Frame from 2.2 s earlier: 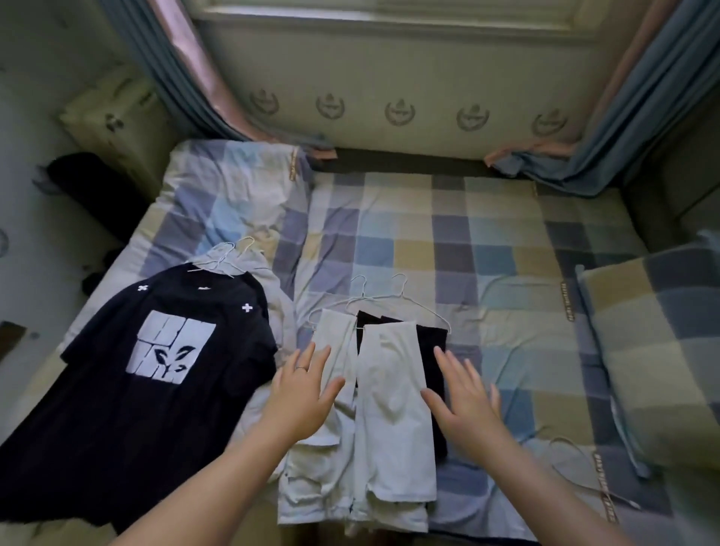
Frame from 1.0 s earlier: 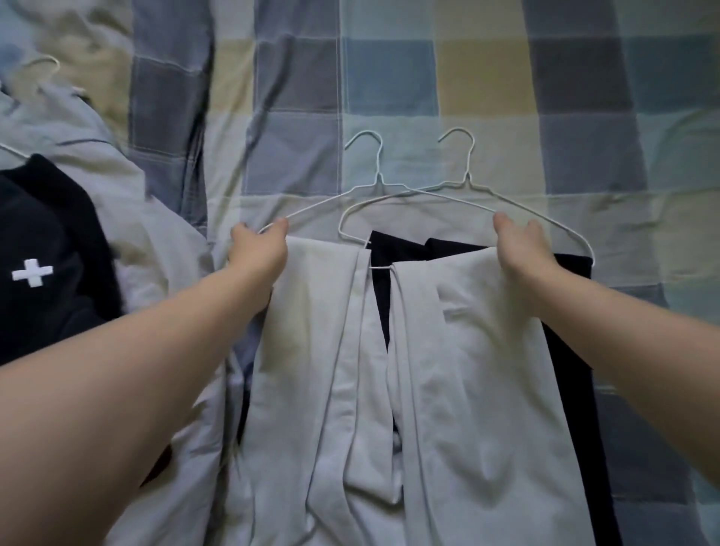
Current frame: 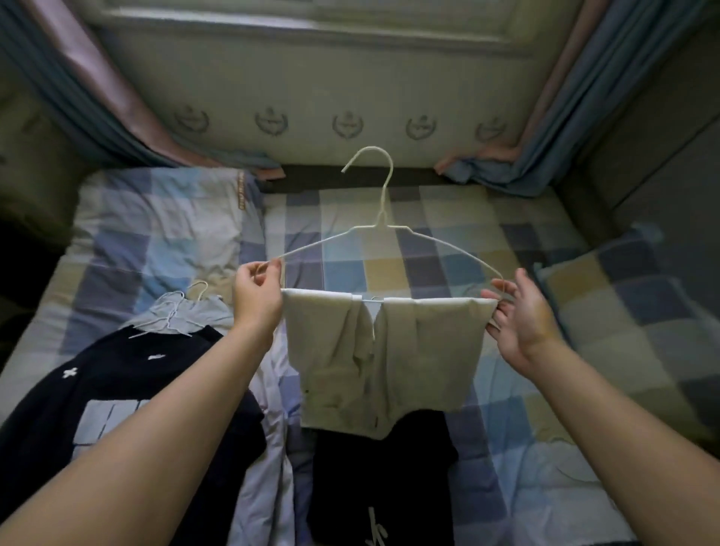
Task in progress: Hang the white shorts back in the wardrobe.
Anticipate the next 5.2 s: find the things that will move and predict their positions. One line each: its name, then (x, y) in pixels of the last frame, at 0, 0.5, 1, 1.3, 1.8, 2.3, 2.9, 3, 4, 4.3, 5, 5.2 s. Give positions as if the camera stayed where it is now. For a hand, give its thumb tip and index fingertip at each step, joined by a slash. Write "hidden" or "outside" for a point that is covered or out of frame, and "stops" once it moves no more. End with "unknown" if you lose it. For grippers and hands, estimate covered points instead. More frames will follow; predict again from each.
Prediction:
white shorts on hanger: (382, 360) (456, 373) outside hidden hidden hidden hidden hidden hidden hidden hidden hidden
left hand: (275, 256)/(272, 265) (354, 134)/(348, 141) outside unknown
right hand: (516, 270)/(493, 284) outside unknown

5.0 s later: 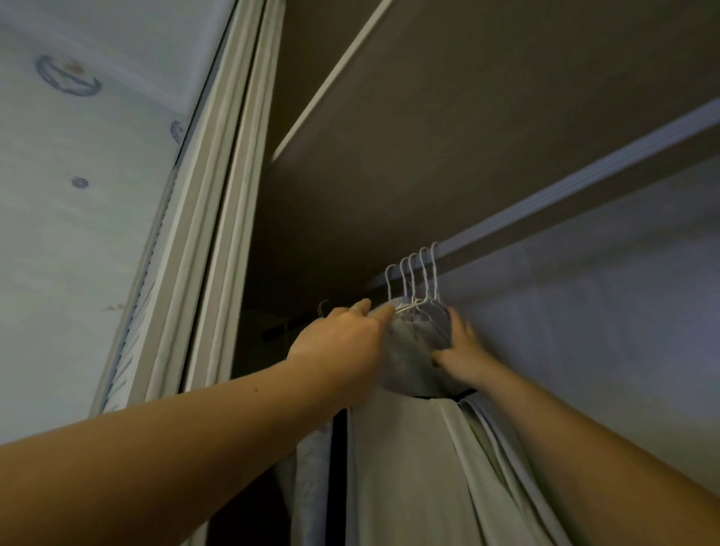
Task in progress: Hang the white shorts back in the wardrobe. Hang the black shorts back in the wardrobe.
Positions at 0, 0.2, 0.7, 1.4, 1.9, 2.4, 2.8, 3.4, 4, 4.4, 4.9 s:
white shorts on hanger: (433, 473) (431, 484) outside stops
left hand: (374, 357)/(395, 294) (369, 374)/(388, 302) (334, 359)/(327, 282) unknown
right hand: (431, 355)/(446, 303) (425, 359)/(439, 307) (420, 301)/(445, 278) unknown

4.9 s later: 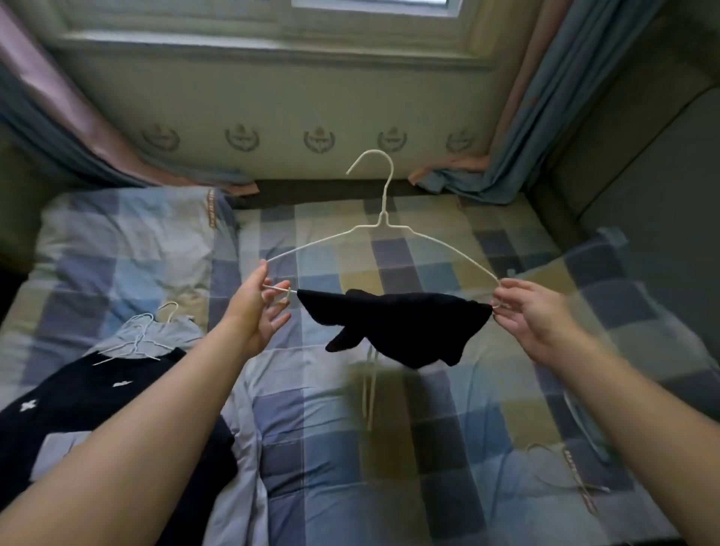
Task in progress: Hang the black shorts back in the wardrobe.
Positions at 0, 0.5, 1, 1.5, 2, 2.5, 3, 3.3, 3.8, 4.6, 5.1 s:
black shorts on hanger: (394, 324) (404, 405) outside hidden hidden hidden hidden hidden hidden hidden hidden
left hand: (269, 262)/(280, 280) (298, 217)/(319, 235) outside unknown
right hand: (495, 293)/(497, 282) (616, 402)/(614, 413) unknown

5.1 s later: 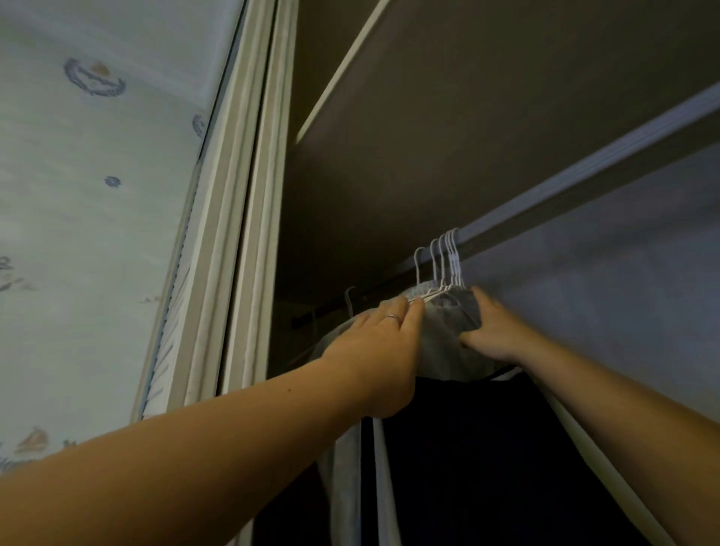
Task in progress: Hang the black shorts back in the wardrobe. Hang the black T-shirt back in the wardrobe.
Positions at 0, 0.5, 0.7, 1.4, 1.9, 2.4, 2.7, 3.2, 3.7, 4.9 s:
black shorts on hanger: (489, 467) (496, 512) (488, 433) stops
left hand: (414, 367)/(422, 291) (392, 344)/(380, 269) (165, 356)/(186, 230) unknown
right hand: (452, 336)/(468, 285) (451, 313)/(464, 276) (355, 321)/(378, 255) unknown

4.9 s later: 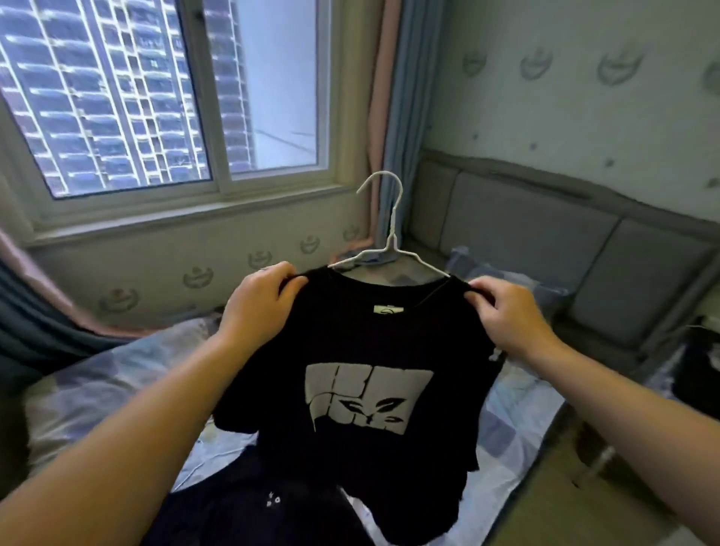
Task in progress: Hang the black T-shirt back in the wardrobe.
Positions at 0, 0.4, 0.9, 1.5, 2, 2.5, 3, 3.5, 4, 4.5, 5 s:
black T-shirt with white leaf print on hanger: (366, 411) (637, 367) outside outside hidden hidden hidden hidden hidden hidden hidden
left hand: (304, 276)/(298, 283) (588, 201)/(579, 213) outside outside unknown
right hand: (468, 294)/(461, 292) outside outside unknown

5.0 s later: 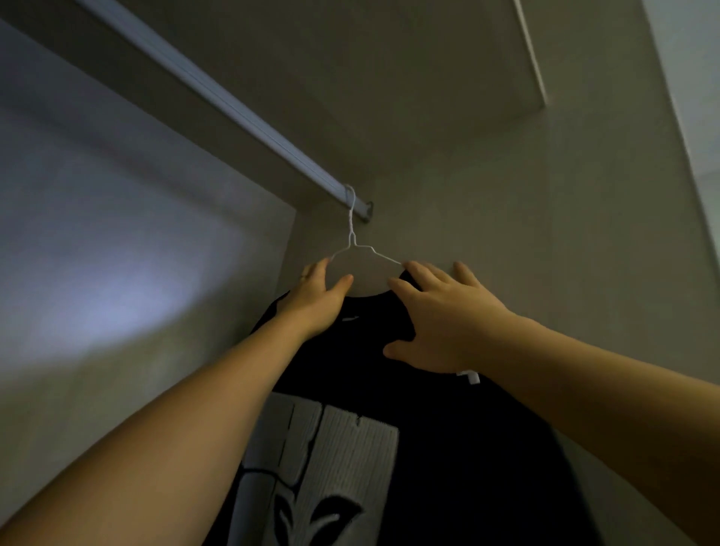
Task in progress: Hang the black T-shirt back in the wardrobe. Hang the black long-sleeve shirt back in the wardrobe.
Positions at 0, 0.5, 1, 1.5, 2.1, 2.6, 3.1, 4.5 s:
black T-shirt with white leaf print on hanger: (349, 445) (369, 488) outside outside hidden hidden hidden hidden
left hand: (347, 275)/(327, 257) (362, 281)/(341, 269) outside unknown
right hand: (378, 345)/(385, 273) (419, 347)/(413, 277) unknown

